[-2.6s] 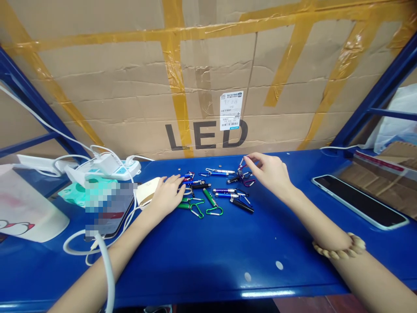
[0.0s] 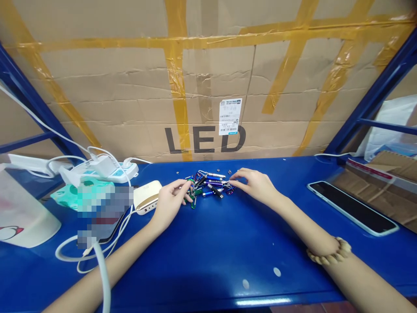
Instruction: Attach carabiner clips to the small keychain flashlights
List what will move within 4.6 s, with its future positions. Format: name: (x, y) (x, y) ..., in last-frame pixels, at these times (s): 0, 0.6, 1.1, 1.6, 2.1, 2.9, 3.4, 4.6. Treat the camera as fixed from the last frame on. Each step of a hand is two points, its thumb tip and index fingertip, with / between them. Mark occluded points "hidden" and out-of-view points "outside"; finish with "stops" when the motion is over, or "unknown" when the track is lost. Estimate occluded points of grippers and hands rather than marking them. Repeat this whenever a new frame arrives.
black keychain flashlight: hidden (210, 219) (208, 216) (201, 210) (195, 207) (192, 202) (195, 201) (161, 180)
left hand: (193, 182)/(194, 188) (208, 216)/(220, 221) (213, 220)/(215, 216) (210, 211)/(210, 209) (203, 192)/(205, 191) (200, 190)/(207, 186) (197, 190)/(201, 181) (164, 163)/(170, 168)
right hand: (230, 181)/(231, 182) (226, 193)/(222, 189) (234, 168)/(234, 170) (234, 177)/(233, 177) (237, 187)/(237, 188) (231, 170)/(232, 175) (236, 167)/(233, 164) (207, 196)/(201, 186)

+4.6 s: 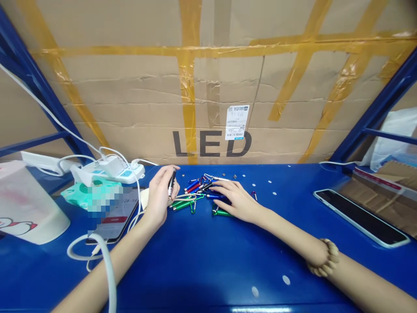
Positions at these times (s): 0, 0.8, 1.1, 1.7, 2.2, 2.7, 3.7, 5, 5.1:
black keychain flashlight: (172, 183) (167, 178) (171, 182) (180, 189) (179, 186) (177, 187) (176, 187) (180, 195) (181, 194)
black flashlight with carabiner: hidden (219, 160) (238, 159) (220, 174) hidden hidden (230, 181) stops
left hand: (176, 167)/(180, 171) (175, 175)/(171, 178) (187, 193)/(190, 198) (189, 183)/(182, 190) (188, 180)/(183, 187) (176, 178)/(174, 180) (180, 169)/(180, 174) (186, 174)/(186, 179) (186, 175)/(186, 180)
right hand: (215, 201)/(208, 191) (219, 160)/(223, 163) (234, 159)/(234, 158) (219, 181)/(214, 175) (232, 188)/(228, 185) (231, 194)/(227, 186) (218, 178)/(217, 175) (217, 171)/(215, 172) (218, 170)/(215, 171)

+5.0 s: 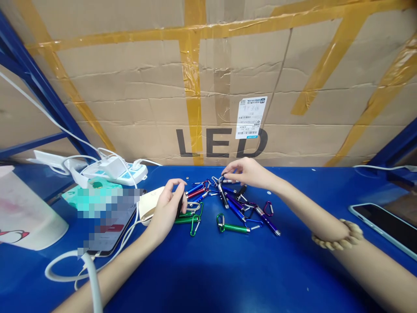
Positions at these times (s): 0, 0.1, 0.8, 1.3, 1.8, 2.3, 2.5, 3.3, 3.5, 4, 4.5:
purple keychain flashlight: hidden hidden hidden hidden hidden hidden hidden (227, 224) (206, 231) (205, 233) (213, 227)
black carabiner clip: hidden hidden hidden hidden hidden (243, 208) (244, 201) (226, 200) (218, 214) (229, 211) (228, 218)
black flashlight with carabiner: (241, 191) (241, 191) (245, 190) (248, 186) hidden hidden hidden hidden hidden (249, 188) (249, 188)
left hand: (186, 181)/(187, 186) (187, 182)/(188, 186) (186, 182)/(186, 184) (188, 183)/(188, 186) (189, 183)/(189, 187) (189, 183)/(189, 187) (189, 183)/(188, 186) (221, 232)/(219, 207) (224, 231)/(224, 232) (213, 208)/(219, 223) (222, 215)/(223, 218)
right hand: (225, 176)/(222, 177) (226, 176)/(223, 175) (238, 185)/(243, 188) (251, 183)/(249, 184) (249, 210)/(240, 208) (249, 212)/(245, 209) (246, 206)/(244, 202) (228, 193)/(230, 203) (223, 207)/(218, 214) (237, 212)/(233, 215) (236, 223)/(228, 218)

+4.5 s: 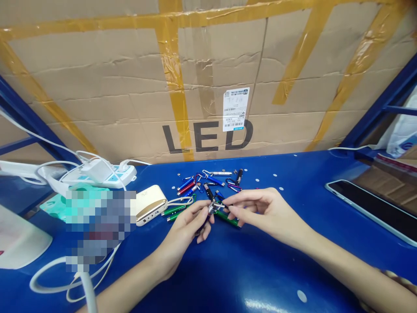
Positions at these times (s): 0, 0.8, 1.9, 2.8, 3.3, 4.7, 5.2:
purple keychain flashlight: (206, 217) (197, 222) hidden hidden (209, 228) (208, 217) (208, 226)
black carabiner clip: (219, 206) (220, 212) (219, 221) (222, 228) (221, 218) (217, 215) (219, 222)
left hand: (213, 205)/(216, 207) (214, 211)/(212, 225) (212, 220)/(212, 231) (216, 227)/(212, 240) (217, 230)/(218, 235) (213, 216)/(212, 212) (213, 220)/(212, 224)
right hand: (227, 210)/(219, 206) (222, 217)/(211, 206) (220, 226)/(216, 224) (218, 231)/(218, 241) (220, 223)/(220, 230) (220, 222)/(212, 216) (220, 227)/(208, 210)

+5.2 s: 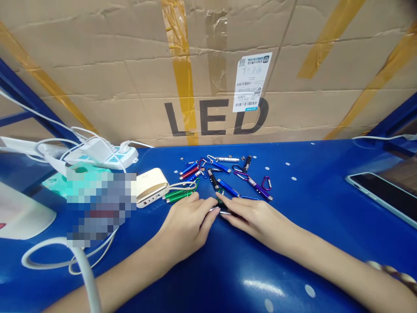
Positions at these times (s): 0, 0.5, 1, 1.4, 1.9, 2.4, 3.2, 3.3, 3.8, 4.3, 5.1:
purple keychain flashlight: (211, 213) (210, 221) (208, 221) (208, 214) (216, 221) (212, 218) (201, 200) (201, 200) (201, 204) (199, 201) (207, 210)
purple carabiner clip: (267, 183) (267, 183) (267, 183) (267, 183) (267, 183) (266, 180) (265, 176) (260, 165) (229, 209) (221, 206) (222, 214)
black carabiner clip: (223, 210) (224, 219) (224, 214) (223, 205) (221, 201) hidden hidden hidden hidden hidden hidden
left hand: (216, 208)/(215, 211) (219, 216)/(218, 223) (219, 214)/(217, 221) (220, 211)/(221, 217) (227, 218)/(222, 232) (225, 211)/(222, 217) (214, 194)/(209, 205) (217, 196)/(208, 206) (221, 202)/(208, 208) (220, 198)/(206, 205) (218, 207)/(211, 215)
right hand: (224, 215)/(212, 197) (224, 223)/(214, 211) (224, 219)/(216, 223) (229, 210)/(217, 205) (228, 202)/(221, 201) (245, 179)/(238, 164) (262, 175)/(259, 178) (261, 166)/(259, 170) (229, 214)/(223, 208) (231, 212)/(218, 201) (224, 223)/(217, 213)

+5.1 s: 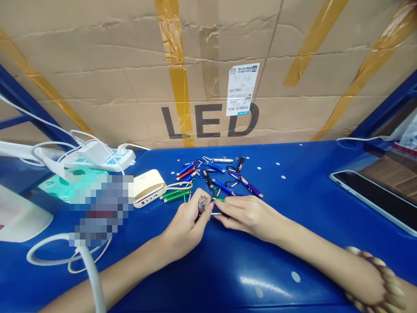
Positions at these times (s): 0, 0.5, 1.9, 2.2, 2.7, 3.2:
black keychain flashlight: (191, 205) (191, 205) (191, 205) (193, 207) (196, 210) (194, 194)
purple keychain flashlight: (202, 206) (205, 208) (178, 180) (196, 191) (191, 196) hidden
purple carabiner clip: (216, 209) (216, 204) (185, 164) (193, 173) (203, 186) hidden
left hand: (212, 203)/(206, 211) (214, 206)/(210, 213) (188, 174)/(192, 167) (202, 192)/(204, 187) (204, 203)/(188, 195) (198, 194)/(194, 193)
right hand: (217, 217)/(211, 209) (220, 210)/(216, 215) (232, 182)/(229, 175) (225, 205)/(223, 202) (224, 210)/(229, 205) (254, 160)/(250, 161)

